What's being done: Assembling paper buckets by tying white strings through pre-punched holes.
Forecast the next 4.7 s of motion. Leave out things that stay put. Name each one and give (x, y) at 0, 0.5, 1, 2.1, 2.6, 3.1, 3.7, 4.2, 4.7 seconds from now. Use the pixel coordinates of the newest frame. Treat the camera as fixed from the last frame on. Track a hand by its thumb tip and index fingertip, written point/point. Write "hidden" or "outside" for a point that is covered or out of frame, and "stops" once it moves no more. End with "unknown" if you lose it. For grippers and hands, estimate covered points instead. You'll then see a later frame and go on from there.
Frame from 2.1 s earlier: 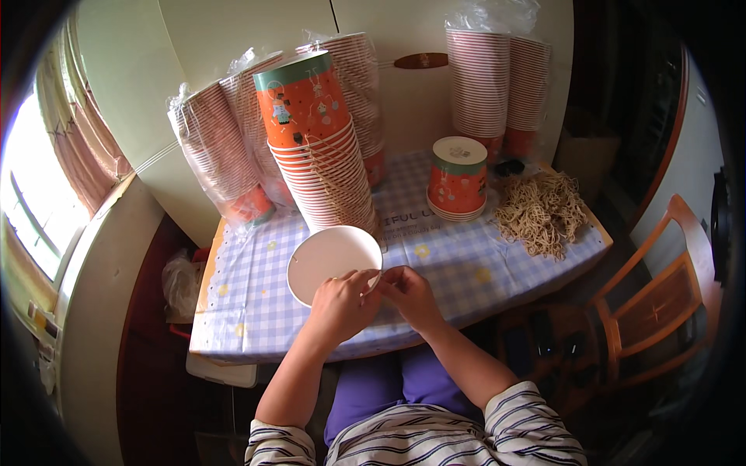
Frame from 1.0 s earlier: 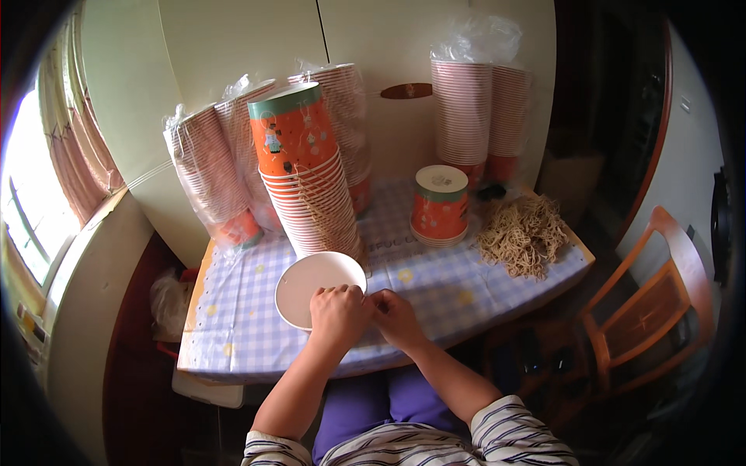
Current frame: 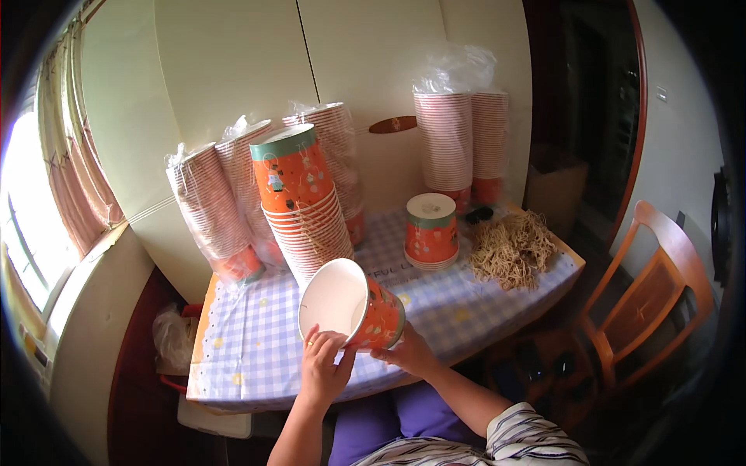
orange paper bucket: (351, 308) (379, 286) (322, 98) (294, 161) stops
left hand: (353, 345)/(349, 343) (358, 334)/(352, 327) (366, 338)/(367, 333) stops
right hand: (370, 350)/(384, 327) (420, 314)/(422, 307) (399, 100)/(398, 89) (310, 120)/(312, 123) (313, 134)/(315, 134) (297, 146)/(291, 127) (303, 151)/(292, 131) (318, 162)/(306, 130) (400, 303)/(402, 291)

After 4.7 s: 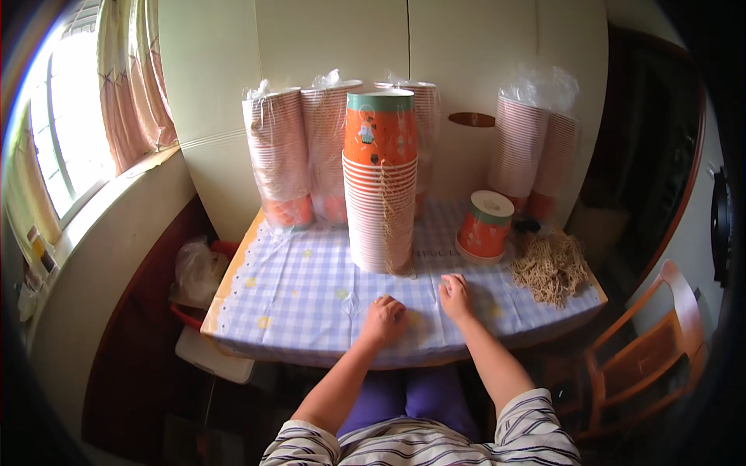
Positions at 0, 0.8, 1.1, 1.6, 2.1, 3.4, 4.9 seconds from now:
orange paper bucket: (486, 223) (486, 223) (483, 227) (487, 220) (489, 212) (482, 228) (446, 285)
left hand: (402, 313)/(403, 312) (402, 311)/(400, 309) (401, 310)/(400, 310) (402, 312)/(402, 312) (403, 315)/(403, 313) (462, 261)/(463, 265) (412, 269)/(417, 265)
right hand: (439, 286)/(443, 276) (438, 275)/(441, 273) (490, 221)/(500, 208) (501, 212)/(507, 205) (501, 200)/(508, 193) (489, 218)/(499, 215) (488, 294)/(486, 294)

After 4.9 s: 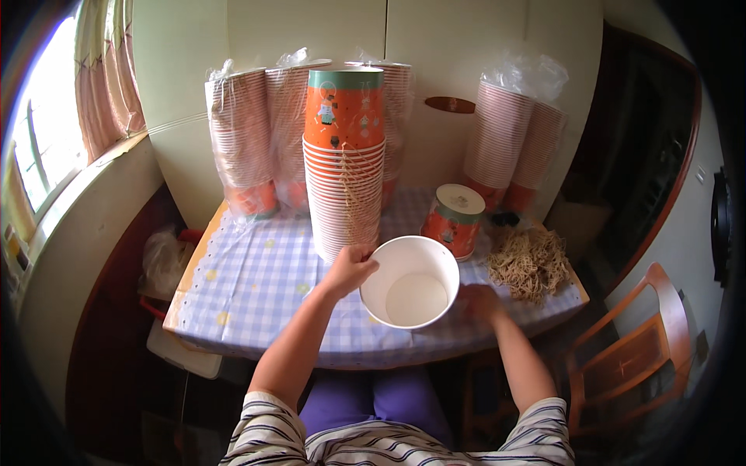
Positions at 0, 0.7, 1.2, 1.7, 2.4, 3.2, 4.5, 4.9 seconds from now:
orange paper bucket: (409, 283) (400, 297) (395, 291) (406, 283) stops
piece of pale string: hidden hidden hidden hidden hidden hidden (426, 277) (413, 298)
left hand: (373, 264)/(379, 260) (359, 279)/(362, 264) (358, 265)/(360, 262) (352, 257)/(357, 259) (365, 301)/(365, 295) (366, 302)/(366, 296) (394, 304)/(396, 284) (403, 318)/(417, 319)
right hand: (457, 291)/(456, 290) (441, 283)/(437, 262) (437, 277)/(434, 264) (463, 263)/(461, 261) (493, 268)/(494, 270) (496, 257)/(499, 259) (452, 253)/(444, 257) (439, 269)/(433, 274)

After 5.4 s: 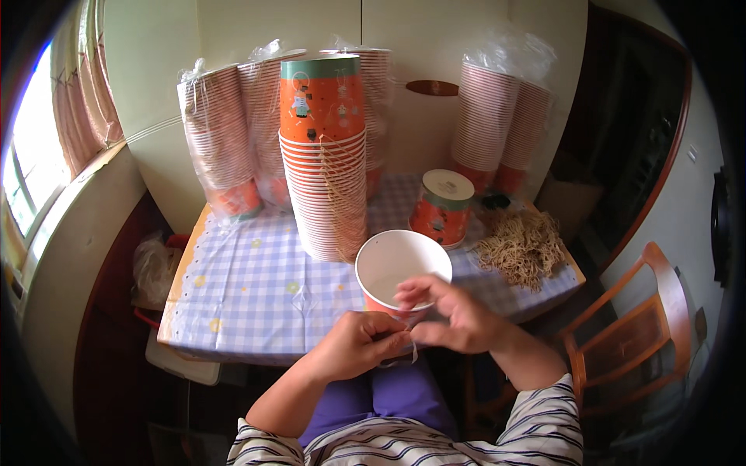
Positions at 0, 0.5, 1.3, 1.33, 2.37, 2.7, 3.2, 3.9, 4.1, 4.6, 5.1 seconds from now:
orange paper bucket: (403, 275) (403, 275) (403, 275) (403, 275) (403, 275) (403, 275) (403, 275) (402, 277) (400, 274) (398, 270) (381, 273)
piece of pale string: (413, 345) (408, 358) (403, 354) (403, 353) (403, 360) (402, 357) (390, 246) (383, 243) (382, 241) (380, 240) (386, 251)
left hand: (407, 338)/(408, 336) (397, 343)/(398, 340) (395, 338)/(400, 342) (395, 339)/(400, 343) (394, 361)/(397, 357) (392, 355)/(394, 351) (359, 242)/(362, 236) (370, 243)/(378, 243) (374, 243)/(381, 242) (374, 245)/(376, 246) (361, 249)/(365, 254)
right hand: (414, 335)/(402, 289) (407, 344)/(400, 329) (411, 338)/(409, 334) (410, 340)/(410, 334) (411, 361)/(410, 352) (412, 352)/(411, 344) (397, 249)/(399, 248) (393, 245)/(394, 248) (392, 243)/(394, 246) (387, 246)/(389, 246) (407, 262)/(405, 250)

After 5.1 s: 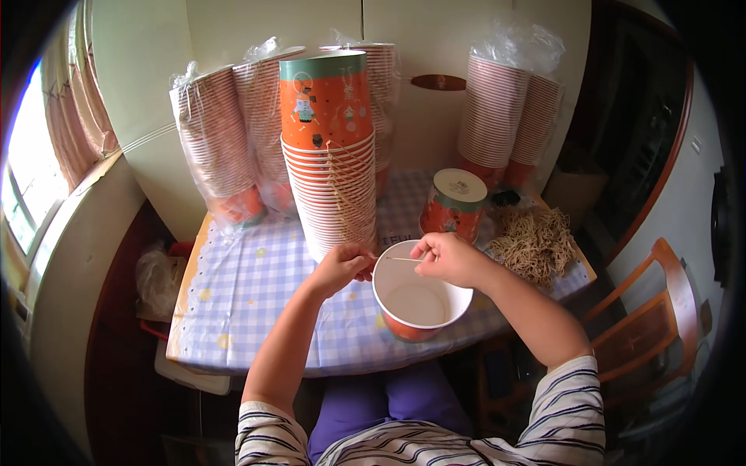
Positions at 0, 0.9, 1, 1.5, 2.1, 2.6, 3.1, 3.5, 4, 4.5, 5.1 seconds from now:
orange paper bucket: (421, 289) (421, 289) (421, 289) (421, 289) (421, 289) (421, 289) (367, 286) stops
piece of pale string: (397, 259) (378, 328) (373, 325) (366, 328) (367, 327) (367, 325) (365, 320) stops
left hand: (371, 257)/(375, 262) (368, 328)/(373, 329) (365, 332)/(370, 335) (367, 344)/(370, 343) (362, 339)/(355, 315) (357, 329)/(357, 324) (362, 328)/(365, 330) (364, 328)/(366, 331) (361, 328)/(364, 331) (364, 334)/(362, 324) (359, 334)/(357, 327)
right hand: (419, 271)/(417, 258) (387, 342)/(387, 339) (379, 342)/(379, 339) (378, 340)/(381, 338) (377, 343)/(380, 339) (378, 337)/(381, 333) (370, 322)/(371, 317) (373, 325)/(362, 321) (375, 322)/(367, 320) (372, 323)/(364, 320) (370, 316)/(361, 318)

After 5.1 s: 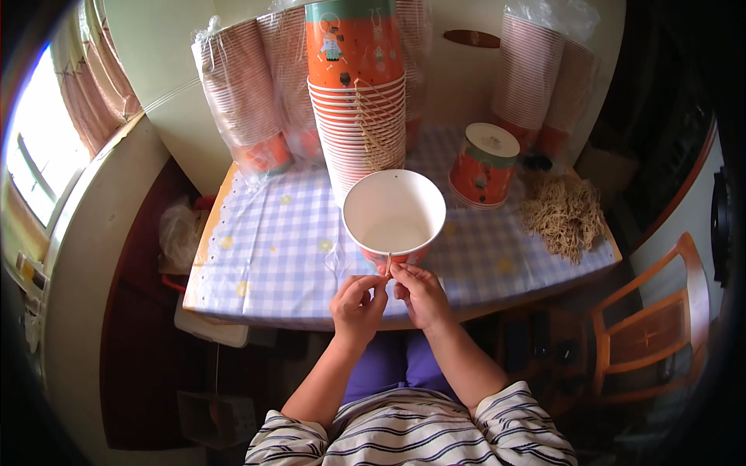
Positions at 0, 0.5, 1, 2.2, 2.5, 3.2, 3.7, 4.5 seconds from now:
left hand: (381, 284)/(380, 276) (373, 276)/(376, 273) (373, 273)/(376, 269) (373, 273)/(381, 275) (381, 277)/(384, 280) (383, 281)/(386, 283) (381, 293)/(383, 292) (386, 319)/(387, 316)
right hand: (394, 266)/(384, 268) (398, 267)/(394, 268) (393, 270)/(386, 270) (396, 267)/(393, 271) (396, 267)/(392, 269) (397, 266)/(399, 267) (386, 282)/(383, 282) (395, 258)/(391, 257)

